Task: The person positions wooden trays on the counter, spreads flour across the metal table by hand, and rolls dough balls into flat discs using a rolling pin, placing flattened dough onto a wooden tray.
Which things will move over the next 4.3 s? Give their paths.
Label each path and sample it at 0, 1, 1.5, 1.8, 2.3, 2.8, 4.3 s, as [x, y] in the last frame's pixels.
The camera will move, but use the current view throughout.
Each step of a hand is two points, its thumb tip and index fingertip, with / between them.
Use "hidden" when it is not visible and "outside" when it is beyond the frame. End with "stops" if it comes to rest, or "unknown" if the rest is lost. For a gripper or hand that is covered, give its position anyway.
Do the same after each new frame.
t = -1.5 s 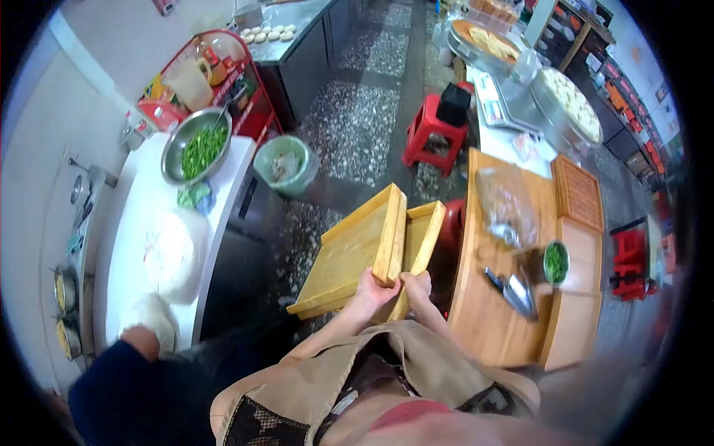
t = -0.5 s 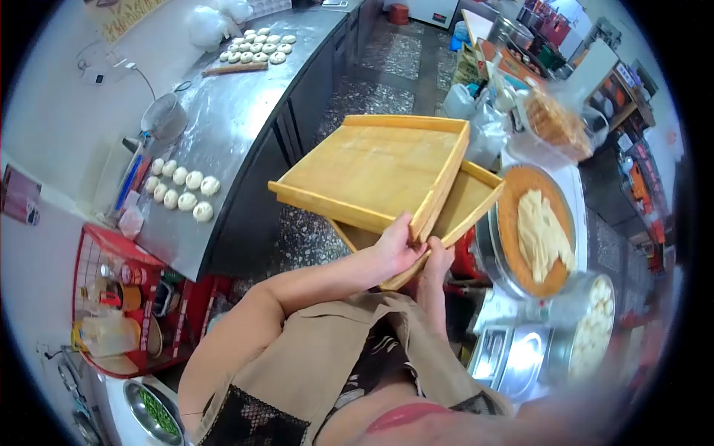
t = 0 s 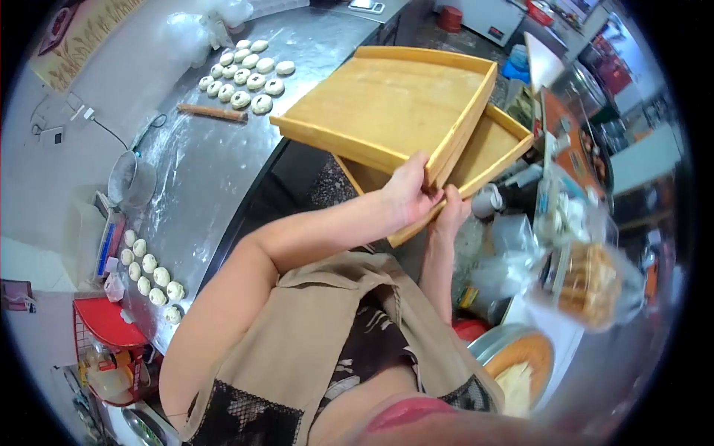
wooden tray: [385, 109] [324, 7] [321, 17] [324, 12] [325, 25] [324, 25] [330, 12]
wooden tray: [463, 162] [362, 31] [372, 24] stops
left hand: [426, 154]/[437, 161] [338, 29]/[339, 34] [340, 36]/[338, 40] [340, 24]/[337, 29] [336, 44]/[326, 50] [323, 41]/[311, 42] [320, 29]/[315, 31]
right hand: [449, 186]/[461, 173] [365, 44]/[366, 54] [354, 10]/[358, 16] [354, 8]/[358, 15] [356, 17]/[358, 20] [355, 15]/[356, 18] [361, 4]/[361, 9]

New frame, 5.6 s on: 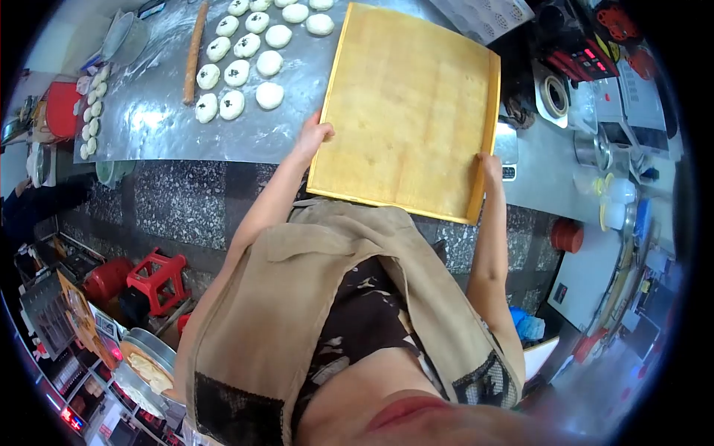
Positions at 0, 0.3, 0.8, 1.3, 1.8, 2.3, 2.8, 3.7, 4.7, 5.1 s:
wooden tray: [406, 115] [405, 113] [409, 109] [401, 102] [397, 87] [394, 79] [404, 71] stops
left hand: [330, 131]/[333, 112] [329, 128]/[333, 109] [329, 135]/[332, 113] [316, 149]/[329, 150] [342, 177]/[344, 144] [326, 170]/[320, 157] [323, 168]/[319, 167] [142, 195]/[140, 184] [107, 161]/[110, 159] [104, 156]/[105, 153]
right hand: [478, 154]/[479, 159] [478, 153]/[476, 156] [480, 156]/[471, 156] [486, 185]/[463, 178] [466, 159]/[455, 158] [407, 139]/[404, 138] [452, 173]/[451, 170] [138, 122]/[140, 114] [142, 41]/[142, 39] [167, 45]/[172, 44]

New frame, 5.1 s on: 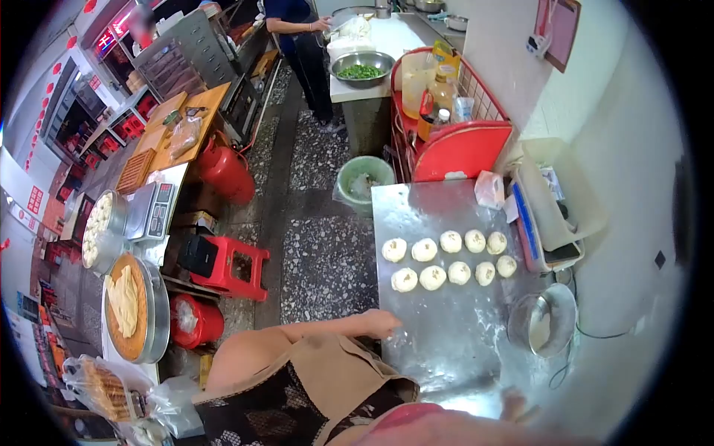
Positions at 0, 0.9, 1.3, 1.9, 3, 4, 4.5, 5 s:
filled dough ball: [404, 280] [404, 280] [404, 280] [404, 280] [404, 280] [425, 320] [449, 383] [449, 386]
left hand: [391, 333]/[395, 326] [370, 332]/[380, 326] [375, 330]/[382, 325] [398, 322]/[398, 324] [397, 326]/[397, 327] [420, 328]/[437, 318] [473, 373]/[486, 356] [466, 387]/[483, 378]
right hand: [512, 390]/[512, 387] [477, 387]/[486, 393] [428, 374]/[445, 371] [425, 326]/[442, 318] [487, 368]/[497, 375] [466, 443]/outside [464, 442]/outside [464, 441]/outside

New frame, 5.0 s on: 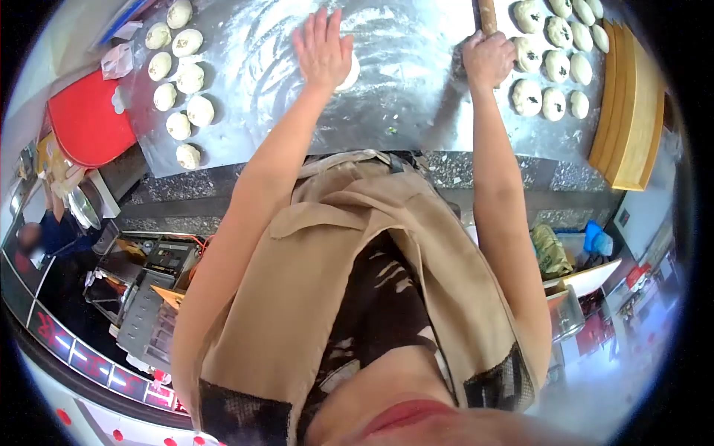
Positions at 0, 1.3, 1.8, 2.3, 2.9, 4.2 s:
wooden rolling pin: [486, 11] [309, 82] [336, 105] [380, 120] [394, 91] [360, 23]
filled dough ball: [343, 69] [324, 82] [324, 82] [373, 104] [402, 15] [371, 45]
left hand: [352, 37]/[338, 10] [292, 76]/[275, 52] [316, 94]/[304, 68] [354, 104]/[361, 85] [405, 25]/outside [321, 0]/outside
right hand: [479, 34]/[496, 38] [374, 51]/[388, 22] [388, 90]/[400, 68] [404, 125]/[415, 110] [412, 111]/[427, 90] outside

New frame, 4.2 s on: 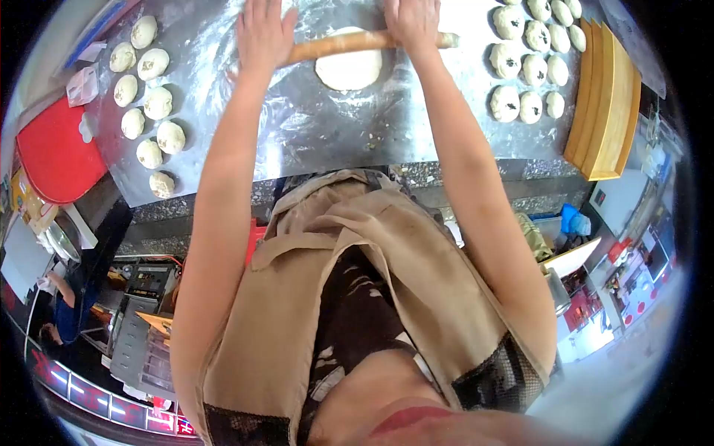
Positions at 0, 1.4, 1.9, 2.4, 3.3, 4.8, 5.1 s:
wooden rolling pin: [344, 43] [273, 59] [328, 124] [252, 93] [279, 109] [229, 133] [299, 140]
filled dough ball: [348, 60] [348, 60] [300, 82] [280, 92] stops
left hand: [295, 13]/outside [232, 36]/[209, 19] [300, 59]/[297, 36] [218, 92]/[197, 77] [304, 157]/[277, 137] [215, 165]/[189, 167] [271, 168]/[243, 165]
right hand: outside outside [358, 122]/[350, 99] [264, 42]/[264, 9] [303, 84]/[280, 60] [227, 75]/[219, 55] [354, 99]/[339, 78]

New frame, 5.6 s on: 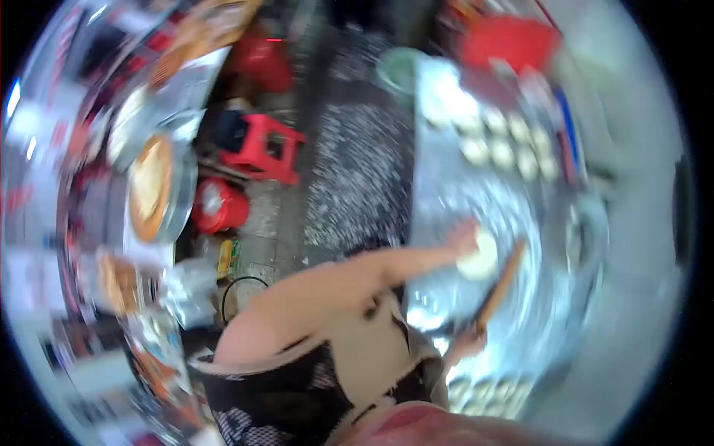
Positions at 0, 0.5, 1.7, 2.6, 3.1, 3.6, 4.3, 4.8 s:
wooden rolling pin: [499, 290] hidden [470, 362] [470, 362] [494, 308] [505, 348] stops
filled dough ball: [477, 254] [460, 257] outside outside outside hidden hidden hidden
filled dough ball: [474, 151] [474, 151] [474, 151] [474, 151] [474, 151] [477, 154] [464, 222] [477, 262]
left hand: [473, 242]/[474, 220] [459, 285]/[466, 270] [400, 439]/[417, 436] [389, 399]/[402, 391] [445, 244]/[454, 216] [476, 168]/[473, 141] [462, 219]/[471, 215] [469, 268]/[489, 259]
right hand: [475, 323]/[481, 327] [418, 234]/[430, 227] outside outside [459, 344]/[478, 346] [464, 356]/[473, 367] [499, 254]/[516, 244] [473, 316]/[490, 320]

